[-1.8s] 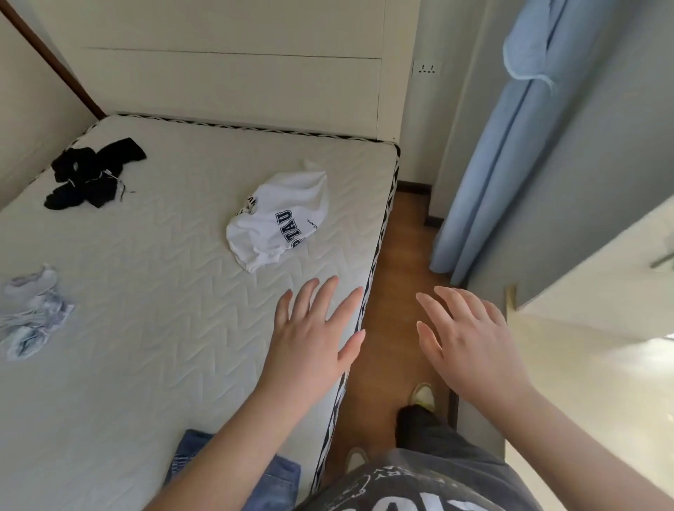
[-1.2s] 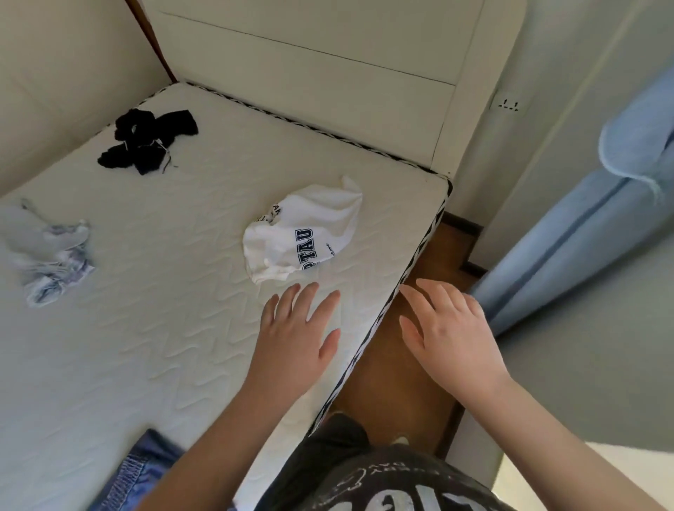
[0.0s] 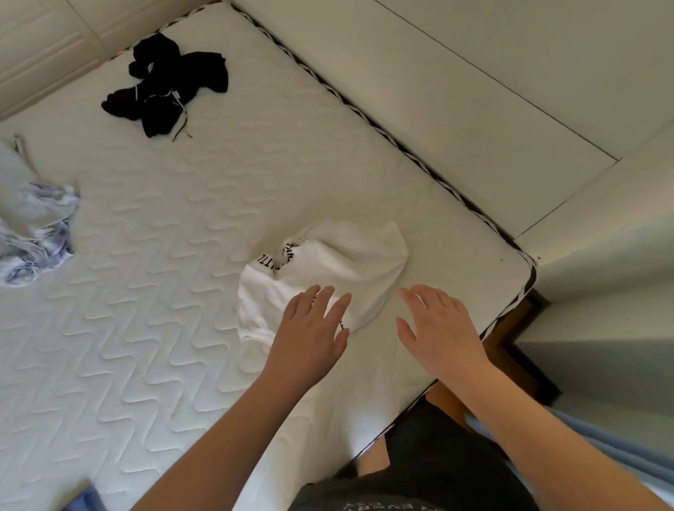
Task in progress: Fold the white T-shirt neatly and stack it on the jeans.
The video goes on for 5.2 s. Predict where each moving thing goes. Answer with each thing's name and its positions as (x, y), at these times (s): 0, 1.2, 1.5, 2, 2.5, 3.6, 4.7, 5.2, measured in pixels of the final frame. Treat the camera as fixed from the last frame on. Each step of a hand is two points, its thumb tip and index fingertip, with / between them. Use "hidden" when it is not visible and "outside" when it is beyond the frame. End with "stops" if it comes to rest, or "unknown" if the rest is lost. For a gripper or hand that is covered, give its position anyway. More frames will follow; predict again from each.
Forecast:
white T-shirt with black lettering: (316, 272) (311, 284) (312, 287) (312, 289) (304, 295) (284, 349) (271, 403) (287, 392)
left hand: (340, 333)/(341, 299) (348, 287)/(346, 269) (349, 290)/(348, 298) (354, 283)/(344, 272) (303, 309)/(304, 316) (200, 441)/(214, 412) (254, 446)/(251, 383) (279, 414)/(300, 388)
right hand: (400, 318)/(402, 288) (389, 267)/(384, 261) (383, 278)/(377, 276) (385, 309)/(373, 305) (356, 276)/(354, 270) (348, 337)/(351, 334) (292, 448)/(275, 448) (324, 423)/(320, 428)

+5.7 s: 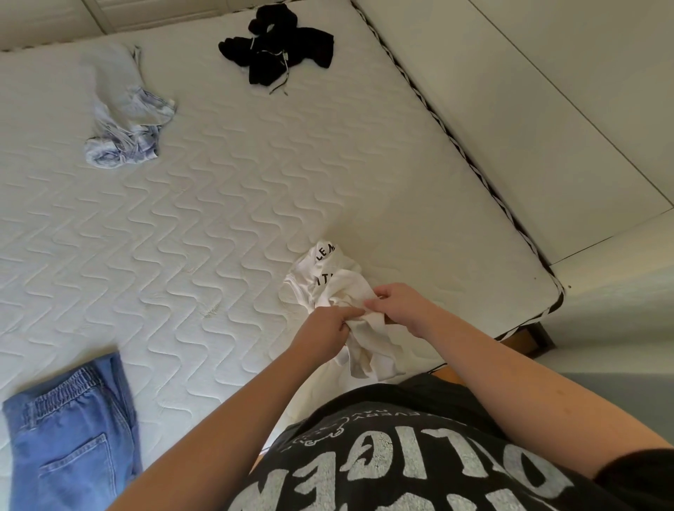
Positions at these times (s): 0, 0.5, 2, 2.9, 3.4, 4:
white T-shirt with black lettering: (342, 303) (350, 320) (360, 353) (251, 86) (216, 13) (283, 239)
left hand: (340, 323)/(363, 309) (310, 321)/(324, 297) (257, 441)/(247, 439) outside outside (199, 351)/(202, 355)
right hand: (364, 302)/(362, 306) (401, 296)/(398, 295) (480, 381)/(481, 381) outside outside (405, 273)/(407, 282)

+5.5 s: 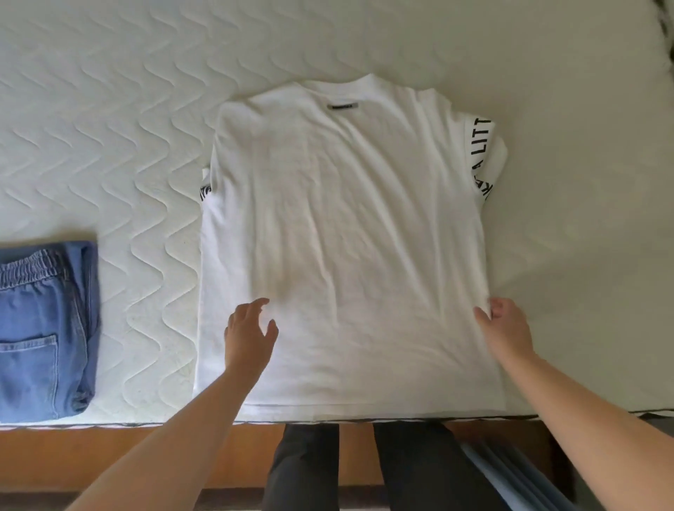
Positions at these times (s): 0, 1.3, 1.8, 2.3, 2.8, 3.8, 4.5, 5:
white T-shirt with black lettering: (348, 253) (364, 199) (364, 190) (371, 184) (368, 189) (375, 194) (368, 206) (369, 214)
left hand: (272, 323)/(267, 302) (433, 138)/(429, 107) (431, 142)/(424, 111) (431, 139)/(423, 110) (432, 141)/(424, 113) (434, 146)/(435, 117) (479, 119)/(476, 120) (487, 133)/(483, 125)
right hand: (474, 310)/(486, 304) (518, 166)/(520, 170) (516, 132)/(506, 146) (556, 163)/(556, 163) (510, 192)/(511, 190) (533, 175)/(560, 168) (546, 153)/(561, 174) (502, 214)/(501, 222)

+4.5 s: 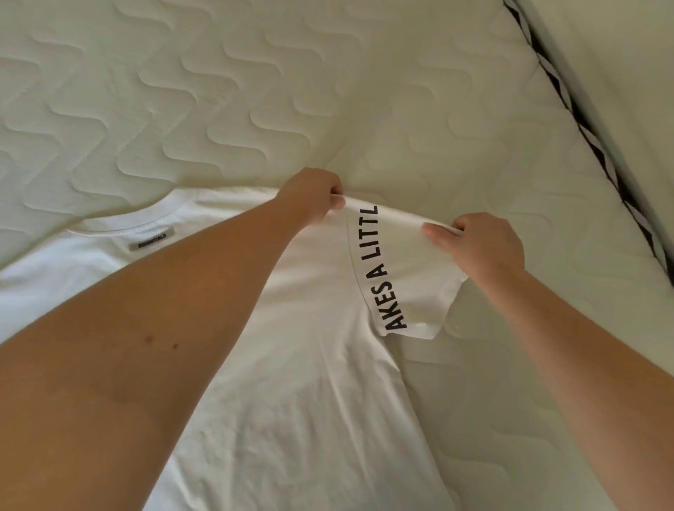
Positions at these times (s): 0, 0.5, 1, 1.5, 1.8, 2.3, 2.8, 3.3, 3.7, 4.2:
white T-shirt with black lettering: (221, 379) (231, 385) (237, 400) (230, 409) (225, 420) (223, 430) (201, 438) (207, 438) (199, 409) (195, 409)
left hand: (338, 195)/(337, 195) (354, 210)/(348, 197) (365, 215)/(364, 195) (382, 354)/(348, 302) (366, 354)/(347, 307) (354, 335)/(335, 295) (316, 349)/(316, 307) (277, 364)/(283, 344) (329, 308)/(317, 247) (329, 300)/(299, 245)
right hand: (430, 224)/(458, 246) (404, 326)/(408, 333) (411, 318)/(408, 319) (403, 306)/(413, 294) (414, 319)/(411, 333) (374, 339)/(385, 312) (367, 347)/(371, 310) (361, 305)/(364, 293) (341, 214)/(349, 188) (346, 198)/(348, 183)

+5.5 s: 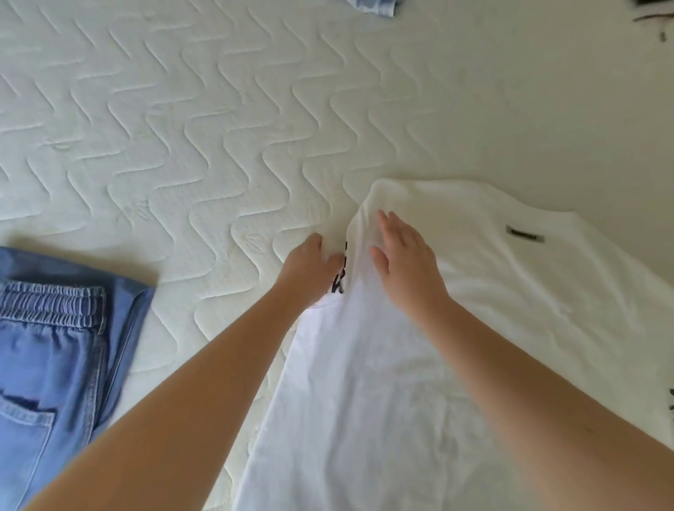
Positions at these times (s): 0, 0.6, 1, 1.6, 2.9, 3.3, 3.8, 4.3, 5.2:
white T-shirt with black lettering: (463, 390) (450, 378) (450, 368) (451, 365) (458, 380) (463, 386) (449, 376) (426, 360) (434, 368)
left hand: (336, 253)/(325, 261) (301, 215)/(291, 225) (287, 214)/(282, 212) (293, 226)/(277, 214) (306, 283)/(298, 287) (293, 316)/(264, 298) (279, 271)/(252, 275) (297, 301)/(280, 293) (281, 329)/(280, 325)
right hand: (378, 247)/(384, 212) (345, 249)/(350, 223) (362, 240)/(368, 207) (346, 197)/(344, 182) (358, 319)/(335, 275) (348, 313)/(335, 273) (329, 266)/(310, 259) (262, 244)/(255, 226) (277, 263)/(279, 244)

